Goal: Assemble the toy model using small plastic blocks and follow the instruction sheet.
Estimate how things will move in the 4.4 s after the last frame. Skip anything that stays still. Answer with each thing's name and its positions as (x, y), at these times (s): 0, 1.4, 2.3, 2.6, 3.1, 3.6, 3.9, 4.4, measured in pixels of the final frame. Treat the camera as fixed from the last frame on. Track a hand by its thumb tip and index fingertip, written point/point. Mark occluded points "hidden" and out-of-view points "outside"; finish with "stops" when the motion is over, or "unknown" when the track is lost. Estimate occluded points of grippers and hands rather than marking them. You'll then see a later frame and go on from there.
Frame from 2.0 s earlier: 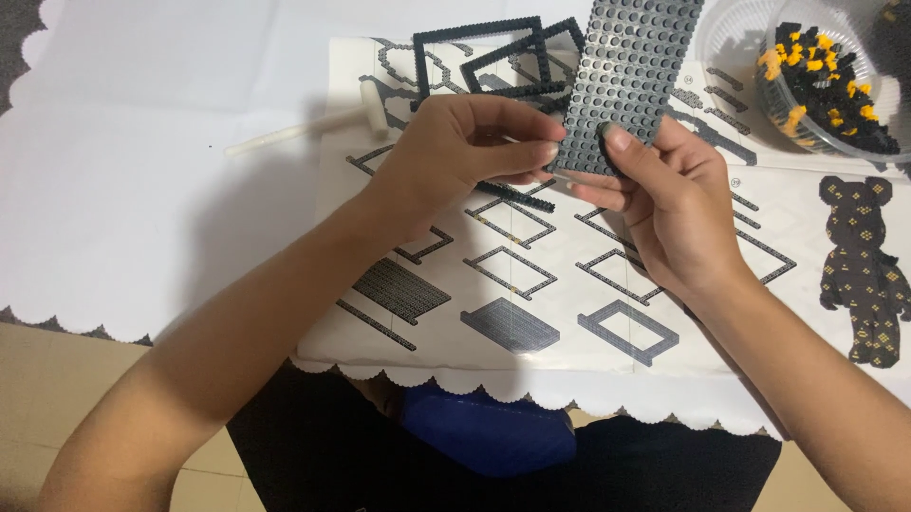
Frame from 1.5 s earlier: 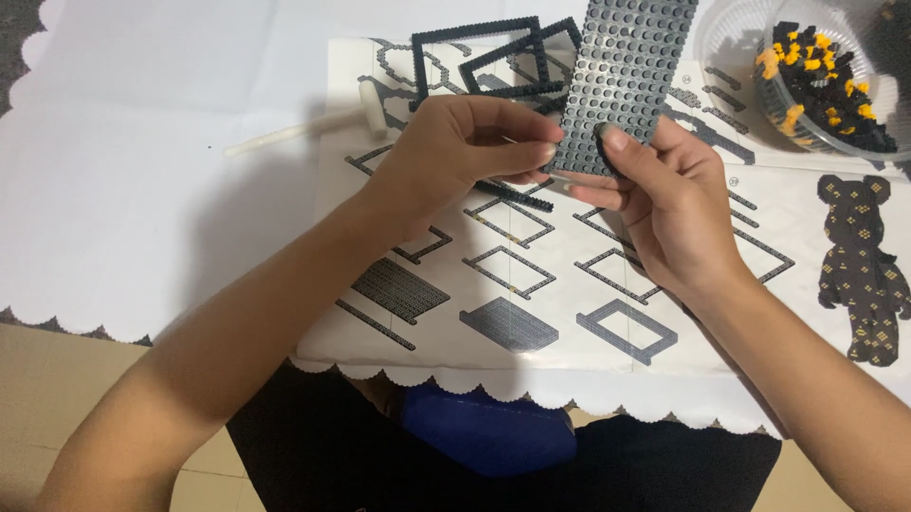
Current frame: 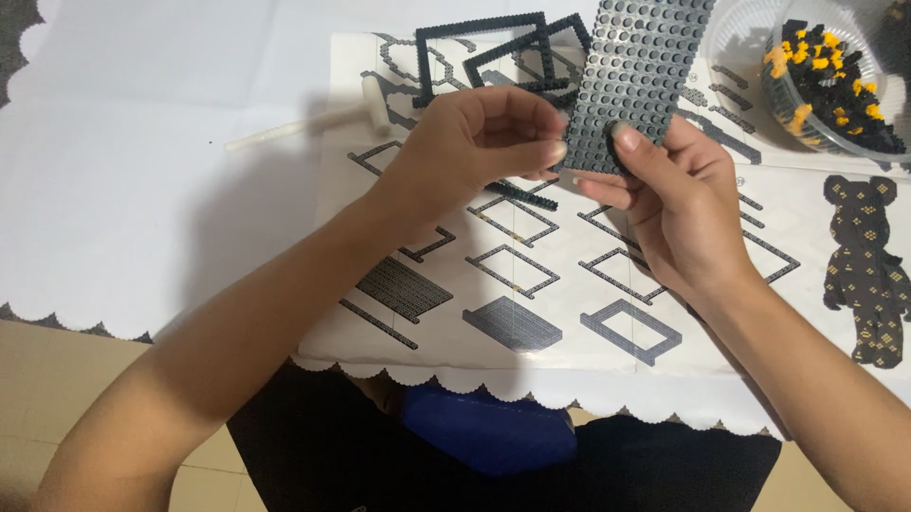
black studded block plate: (636, 80) (635, 65) (629, 64) (614, 74) (580, 80) (551, 66) (555, 62) (510, 59)
left hand: (559, 156)/(562, 135) (568, 149)/(556, 106) (555, 130)/(560, 103) (551, 134)/(555, 89) (551, 130)/(561, 106) (533, 111)/(528, 77) (513, 81)/(512, 60) (478, 14)/(479, 47)
right hand: (621, 136)/(603, 127) (613, 130)/(603, 119) (610, 133)/(599, 118) (610, 135)/(595, 114) (588, 149)/(572, 137) (603, 142)/(609, 139) (607, 137)/(610, 124) (817, 38)/outside

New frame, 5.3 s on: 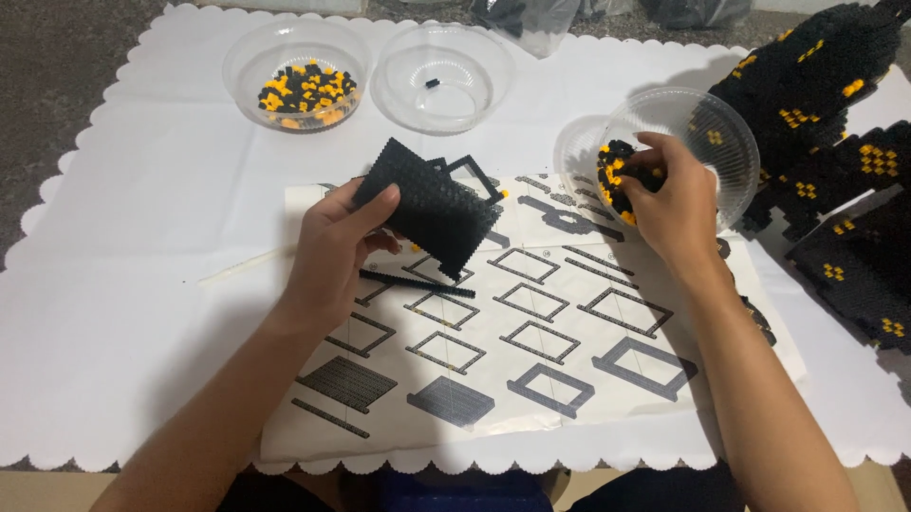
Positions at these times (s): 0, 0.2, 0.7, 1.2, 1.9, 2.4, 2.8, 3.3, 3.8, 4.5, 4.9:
black studded block plate: (428, 208) (428, 206) (429, 205) (431, 199) (430, 201) (426, 204) (434, 197) (442, 193) (453, 213) (463, 196) (490, 168)
small black block: hidden hidden hidden hidden hidden hidden (630, 147) (535, 188) hidden hidden (451, 217)
left hand: (399, 180)/(406, 199) (400, 180)/(407, 199) (400, 183)/(407, 203) (402, 189)/(401, 198) (394, 193)/(377, 177) (398, 192)/(396, 204) (405, 198)/(407, 199) (415, 210)/(413, 188) (446, 267)/(432, 220) (460, 254)/(467, 244) (447, 228)/(447, 222)
right hand: (626, 181)/(640, 137) (627, 182)/(640, 138) (626, 185)/(633, 135) (623, 170)/(612, 156) (639, 157)/(633, 153) (631, 158)/(641, 148) (631, 154)/(633, 144) (548, 197)/(544, 198) (498, 245)/(481, 283) (508, 238)/(483, 268) (526, 224)/(505, 224)

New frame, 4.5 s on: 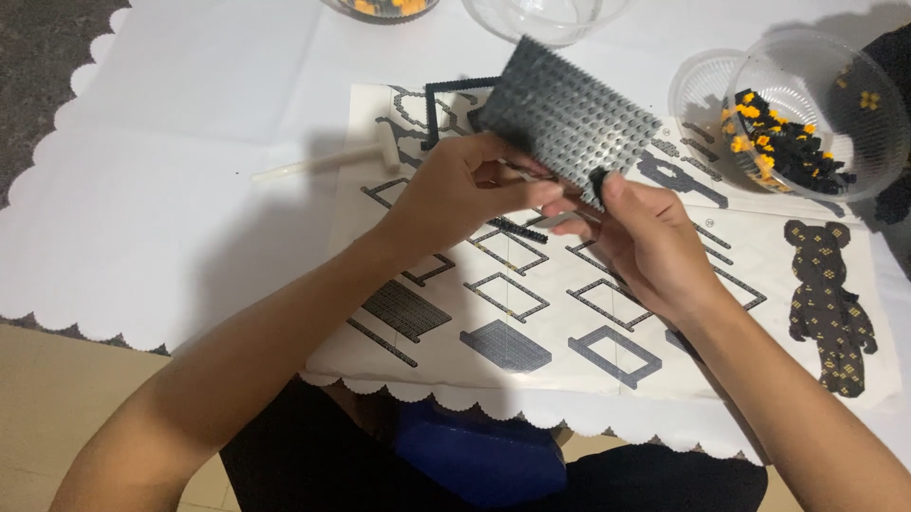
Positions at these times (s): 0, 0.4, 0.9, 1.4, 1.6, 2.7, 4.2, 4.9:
black studded block plate: (569, 122) (595, 96) (648, 87) (649, 87) (641, 88) (631, 99) (599, 108) (601, 109)
small black block: hidden (546, 146) (494, 78) (508, 115) (516, 119) (534, 151) (561, 165) (561, 162)
left hand: (555, 191)/(561, 182) (541, 159)/(539, 152) (484, 90)/(497, 81) (509, 123)/(520, 104) (516, 129)/(521, 117) (536, 163)/(540, 154) (558, 175)/(556, 169) (558, 170)/(554, 169)
right hand: (611, 182)/(570, 212) (623, 170)/(596, 167) (620, 183)/(620, 195) (617, 181)/(646, 207) (615, 182)/(632, 186) (614, 189)/(653, 220) (595, 195)/(595, 213) (588, 196)/(602, 226)

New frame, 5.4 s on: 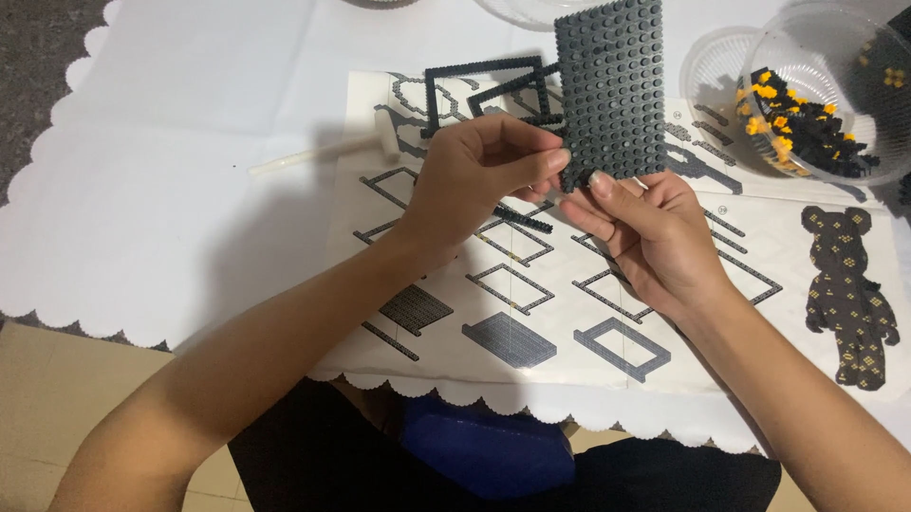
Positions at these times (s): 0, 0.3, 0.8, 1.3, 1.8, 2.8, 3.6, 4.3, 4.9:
black studded block plate: (612, 92) (619, 92) (609, 101) (623, 99) (621, 105) (607, 102) (572, 117) (555, 101) (570, 119)
left hand: (562, 158)/(558, 153) (565, 160)/(563, 147) (567, 168)/(562, 142) (568, 173)/(574, 135) (570, 172)/(569, 177) (566, 179)/(567, 169) (576, 208)/(574, 200) (563, 178)/(552, 177) (566, 181)/(556, 191)
right hand: (593, 184)/(609, 218) (596, 181)/(616, 224) (609, 184)/(615, 196) (606, 192)/(618, 212) (601, 197)/(597, 200) (615, 189)/(632, 198) (632, 169)/(605, 192) (593, 199)/(602, 186) (594, 202)/(604, 182)

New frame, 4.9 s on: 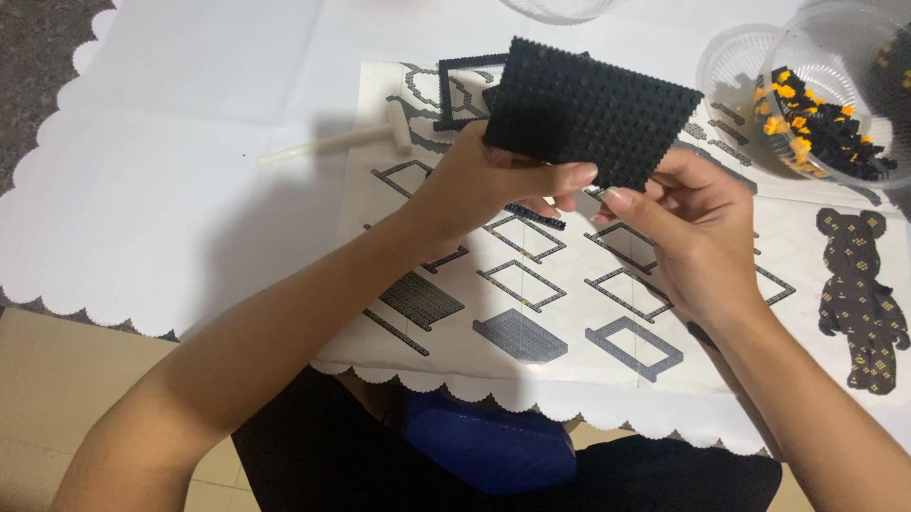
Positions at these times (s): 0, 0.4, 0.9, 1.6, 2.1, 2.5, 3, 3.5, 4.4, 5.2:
black studded block plate: (591, 112) (596, 123) (594, 115) (584, 112) (564, 96) (561, 96) (560, 94) (564, 102) (597, 144) (626, 99)
small black block: hidden hidden hidden hidden hidden hidden (834, 119) (883, 76) hidden (566, 159)
left hand: (587, 176)/(574, 186) (591, 188)/(579, 192) (579, 160)/(572, 169) (571, 142)/(567, 158) (554, 124)/(561, 130) (555, 119)/(557, 130) (555, 117)/(558, 130) (556, 128)/(560, 132) (578, 195)/(548, 189) (569, 178)/(575, 144)
right hand: (611, 198)/(622, 178) (609, 200)/(628, 185) (620, 186)/(629, 167) (642, 182)/(620, 166) (689, 148)/(686, 126) (859, 146)/(839, 113) (844, 138)/(829, 108) (868, 88)/(886, 65) (617, 208)/(604, 224) (659, 149)/(583, 168)

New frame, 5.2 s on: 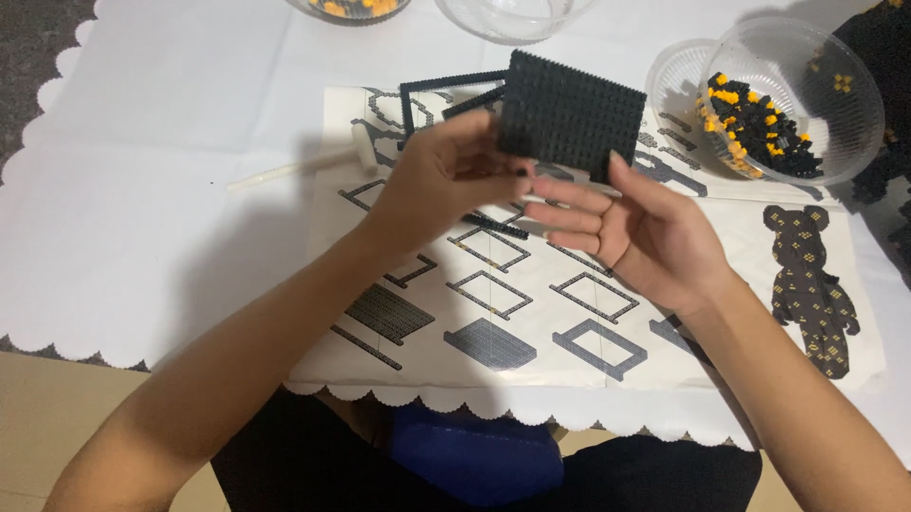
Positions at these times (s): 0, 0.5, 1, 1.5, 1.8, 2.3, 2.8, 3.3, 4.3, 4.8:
black studded block plate: (572, 114) (588, 97) (607, 102) (602, 106) (593, 106) (574, 121) stops
small black block: (521, 172) (516, 160) (512, 154) (513, 148) (514, 155) (528, 166) (526, 160) stops
left hand: (525, 189)/(528, 158) (519, 167)/(519, 123) (515, 165)/(523, 138) (511, 156)/(525, 139) (521, 174)/(528, 154) (531, 188)/(534, 157) (528, 181)/(528, 151) (528, 178)/(527, 161) (525, 173)/(513, 161) (527, 176)/(514, 165)
right hand: (608, 159)/(541, 179) (598, 179)/(628, 196) (591, 193)/(588, 175) (599, 184)/(595, 156) (605, 178)/(606, 165) (594, 186)/(598, 220) (577, 205)/(567, 197) (573, 209)/(560, 195) (575, 209)/(567, 204) (574, 210)/(567, 202)

